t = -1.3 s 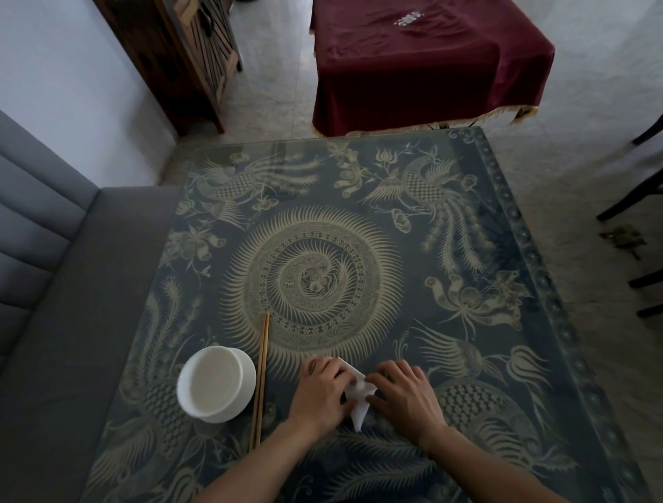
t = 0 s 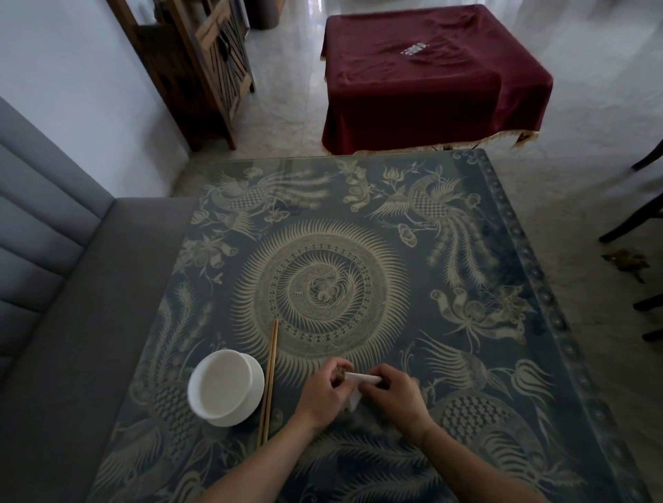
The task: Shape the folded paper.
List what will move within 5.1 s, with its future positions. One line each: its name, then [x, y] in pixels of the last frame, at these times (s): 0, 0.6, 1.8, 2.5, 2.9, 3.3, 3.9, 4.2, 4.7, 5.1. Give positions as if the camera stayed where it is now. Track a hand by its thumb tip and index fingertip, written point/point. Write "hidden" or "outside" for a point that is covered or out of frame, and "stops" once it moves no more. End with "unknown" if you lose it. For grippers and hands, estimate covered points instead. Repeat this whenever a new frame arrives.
folded white paper: [357, 384] [350, 392] [346, 392] [346, 392] [351, 394] [343, 390] [340, 397] [341, 397] [347, 398] [349, 393]
left hand: [357, 377]/[354, 371] [349, 395]/[339, 367] [337, 435]/[342, 403] [332, 435]/[341, 400] [334, 436]/[342, 400] [328, 444]/[339, 403] [328, 447]/[337, 421] [323, 456]/[334, 426] [327, 437]/[335, 418] [343, 394]/[341, 373]
right hand: [362, 387]/[367, 387] [363, 388]/[370, 380] [360, 445]/[357, 403] [367, 441]/[363, 389] [371, 427]/[366, 392] [360, 440]/[353, 395] [361, 445]/[353, 401] [361, 446]/[353, 401] [377, 439]/[373, 399] [375, 417]/[375, 387]

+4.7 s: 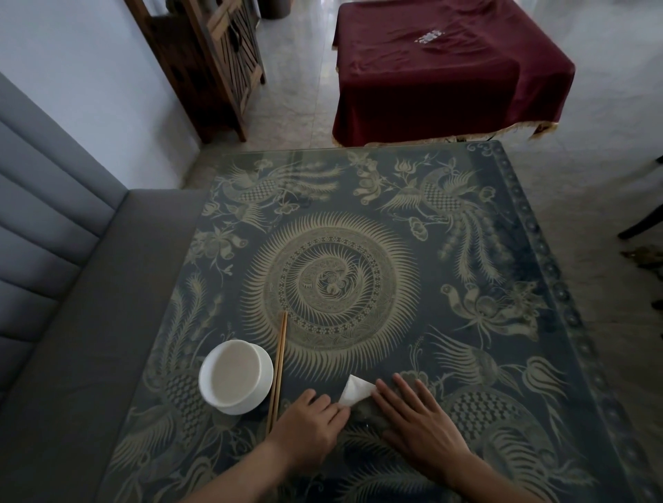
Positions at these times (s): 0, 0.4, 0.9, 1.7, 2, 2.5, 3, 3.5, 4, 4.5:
folded white paper: [355, 390] [357, 386] [355, 399] [359, 408] [364, 372] [362, 366] [328, 384] [303, 381] [296, 377] [296, 379]
left hand: [336, 428]/[343, 409] [352, 387]/[350, 366] [351, 381]/[347, 377] [362, 389]/[353, 384] [360, 390]/[352, 367] [353, 369]/[355, 368] [319, 382]/[319, 386] [295, 386]/[301, 387] [294, 387]/[299, 379] [296, 395]/[286, 366]
right hand: [385, 432]/[381, 392] [384, 410]/[383, 381] [355, 385]/[362, 374] [363, 388]/[369, 386] [371, 382]/[373, 376] [363, 378]/[365, 378] [339, 384]/[341, 389] [314, 383]/[313, 389] [306, 376]/[312, 383] [306, 377]/[313, 381]

